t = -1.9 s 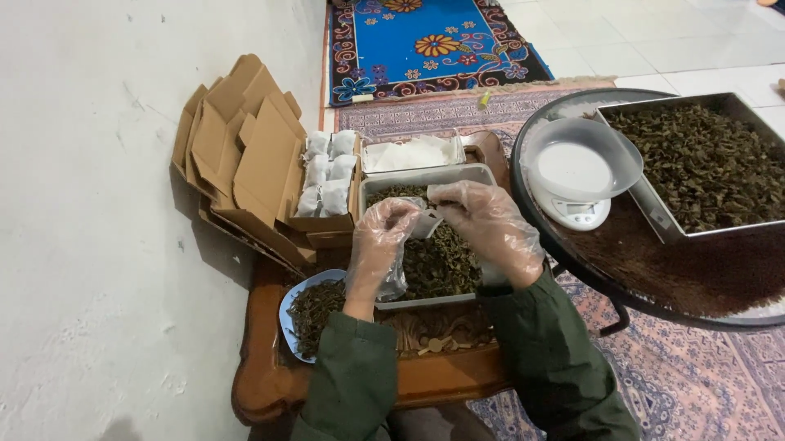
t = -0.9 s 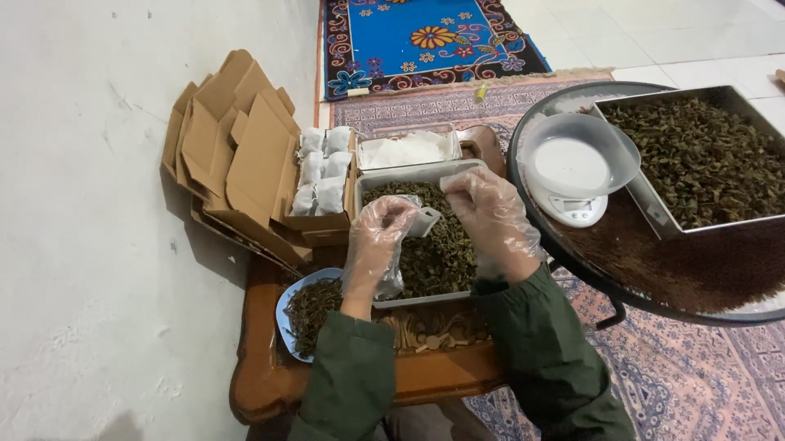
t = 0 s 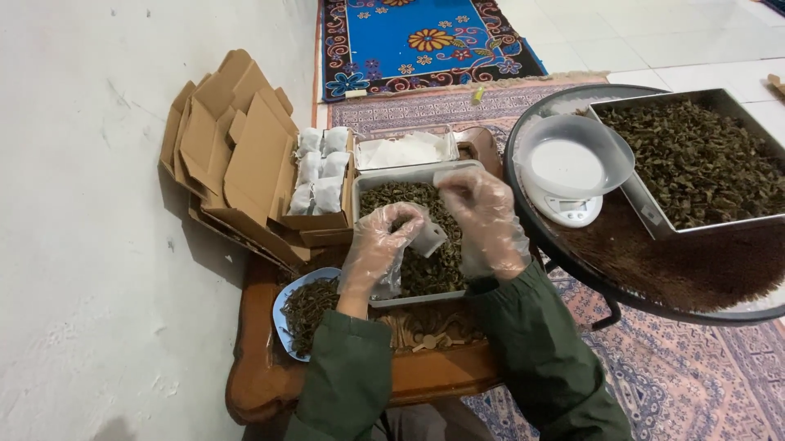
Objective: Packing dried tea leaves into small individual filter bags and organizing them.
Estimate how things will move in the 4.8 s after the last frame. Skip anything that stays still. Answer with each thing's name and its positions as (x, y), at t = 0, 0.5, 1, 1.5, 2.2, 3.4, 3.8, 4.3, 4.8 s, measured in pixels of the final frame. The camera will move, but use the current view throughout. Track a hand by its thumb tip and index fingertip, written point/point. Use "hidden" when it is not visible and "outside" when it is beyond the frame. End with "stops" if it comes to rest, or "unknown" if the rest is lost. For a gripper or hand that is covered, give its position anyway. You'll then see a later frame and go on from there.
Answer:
filled white tea bag: (427, 238) (420, 219) (427, 234) (420, 222) (403, 214) (412, 212) (413, 213) stops
left hand: (425, 221)/(422, 218) (415, 212)/(412, 197) (425, 221)/(418, 216) (414, 210)/(394, 179) (402, 200)/(389, 183) (405, 199)/(402, 197) (409, 201)/(402, 195) (411, 198)/(405, 196) (415, 198)/(408, 200)
right hand: (436, 187)/(432, 184) (429, 189)/(432, 181) (424, 199)/(425, 190) (442, 177)/(446, 165) (410, 210)/(411, 204) (457, 215)/(453, 205) (447, 218)/(436, 200) (448, 200)/(438, 179) (440, 198)/(436, 182)

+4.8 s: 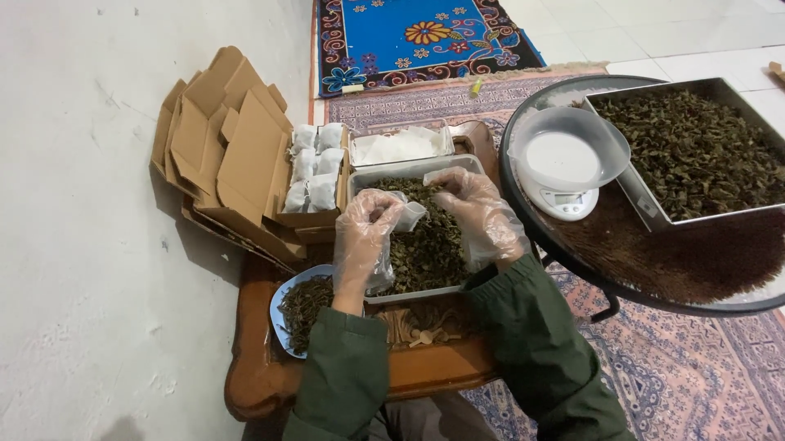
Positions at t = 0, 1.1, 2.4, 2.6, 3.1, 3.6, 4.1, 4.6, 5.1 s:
right hand: (432, 198)/(428, 182) (430, 203)/(426, 192) (413, 218)/(416, 212) (419, 209)/(422, 209) (409, 210)/(415, 222) (422, 198)/(409, 189) (410, 207)/(402, 196) (415, 206)/(412, 193) (403, 216)/(400, 210)

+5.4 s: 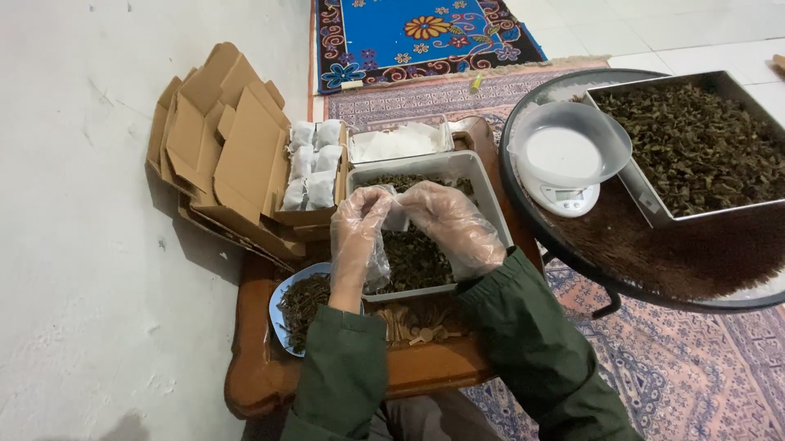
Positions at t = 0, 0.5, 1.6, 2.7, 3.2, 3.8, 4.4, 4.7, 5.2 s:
filled white tea bag: (395, 216) (394, 225) (384, 160) (320, 158) stops
left hand: (394, 195)/(395, 197) (402, 200)/(398, 200) (405, 202)/(400, 197) (342, 180)/(354, 185) (345, 184)/(355, 189) (394, 200)/(392, 190) (361, 180)/(376, 182) (378, 184)/(381, 186) (389, 203)/(390, 192)
right hand: (405, 214)/(395, 208) (407, 201)/(401, 213) (378, 141)/(357, 131) (313, 186)/(309, 165) (347, 139)/(330, 136) (421, 282)/(410, 210) (400, 268)/(377, 226) (403, 270)/(382, 234) (423, 212)/(420, 187)

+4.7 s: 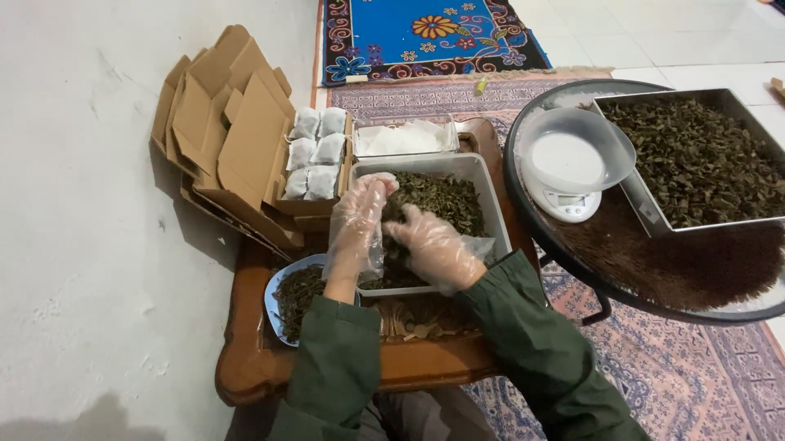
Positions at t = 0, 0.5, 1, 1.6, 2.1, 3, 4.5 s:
small bunch of dried tea leaves: hidden (414, 190) (425, 220) (422, 207) (423, 211) (424, 203) (429, 205)
left hand: (387, 177)/(389, 180) (398, 197)/(399, 185) (440, 243)/(437, 198) (410, 216)/(410, 199) (410, 206)/(414, 199) (413, 205)/(417, 199) (416, 212)/(419, 196)
right hand: (406, 265)/(387, 227) (430, 207)/(428, 182) (438, 247)/(428, 208) (430, 221)/(419, 196) (426, 224)/(416, 202) (427, 216)/(417, 193) (432, 225)/(422, 197)

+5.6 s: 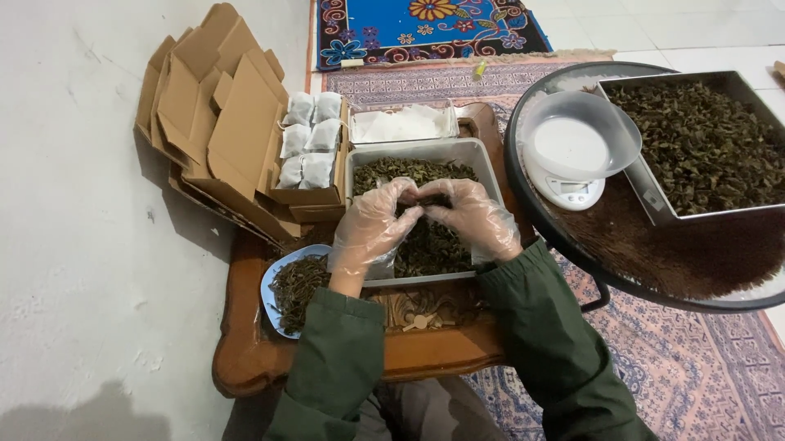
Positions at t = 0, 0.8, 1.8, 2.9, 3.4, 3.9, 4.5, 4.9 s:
small bunch of dried tea leaves: (429, 201) (443, 187) (575, 140) (567, 141) stops
left hand: (416, 211)/(418, 201) (408, 206)/(413, 203) (398, 203)/(405, 189) (403, 202)/(412, 193) (409, 204)/(417, 197) (411, 205)/(417, 199) (410, 205)/(418, 199) (407, 202)/(413, 191)
right hand: (422, 217)/(414, 197) (427, 198)/(428, 178) (578, 142)/(566, 124) (500, 145)/(498, 138) (421, 223)/(427, 213) (416, 222)/(425, 212) (408, 202)/(414, 208) (442, 197)/(432, 181)

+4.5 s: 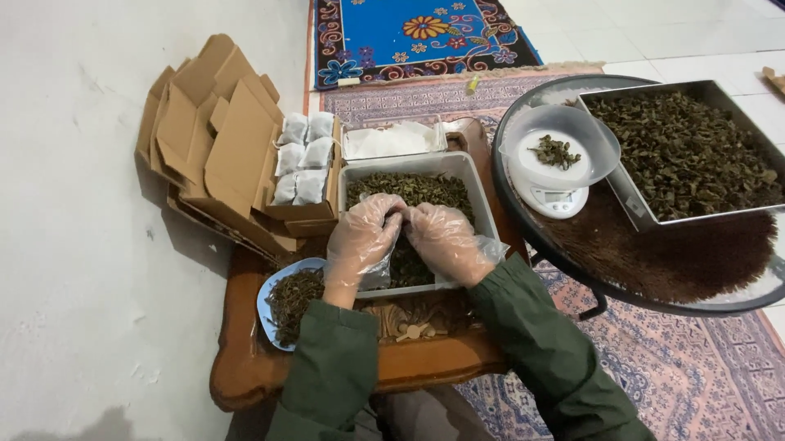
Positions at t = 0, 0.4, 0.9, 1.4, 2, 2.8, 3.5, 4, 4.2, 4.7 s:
right hand: (398, 214)/(405, 220) (429, 208)/(420, 194) (588, 162)/(575, 154) (554, 136)/(578, 163) (404, 158)/(409, 155) (413, 138)/(408, 132) (389, 146)/(392, 141) (390, 154)/(395, 148) (388, 152)/(395, 148) (394, 137)/(399, 137)

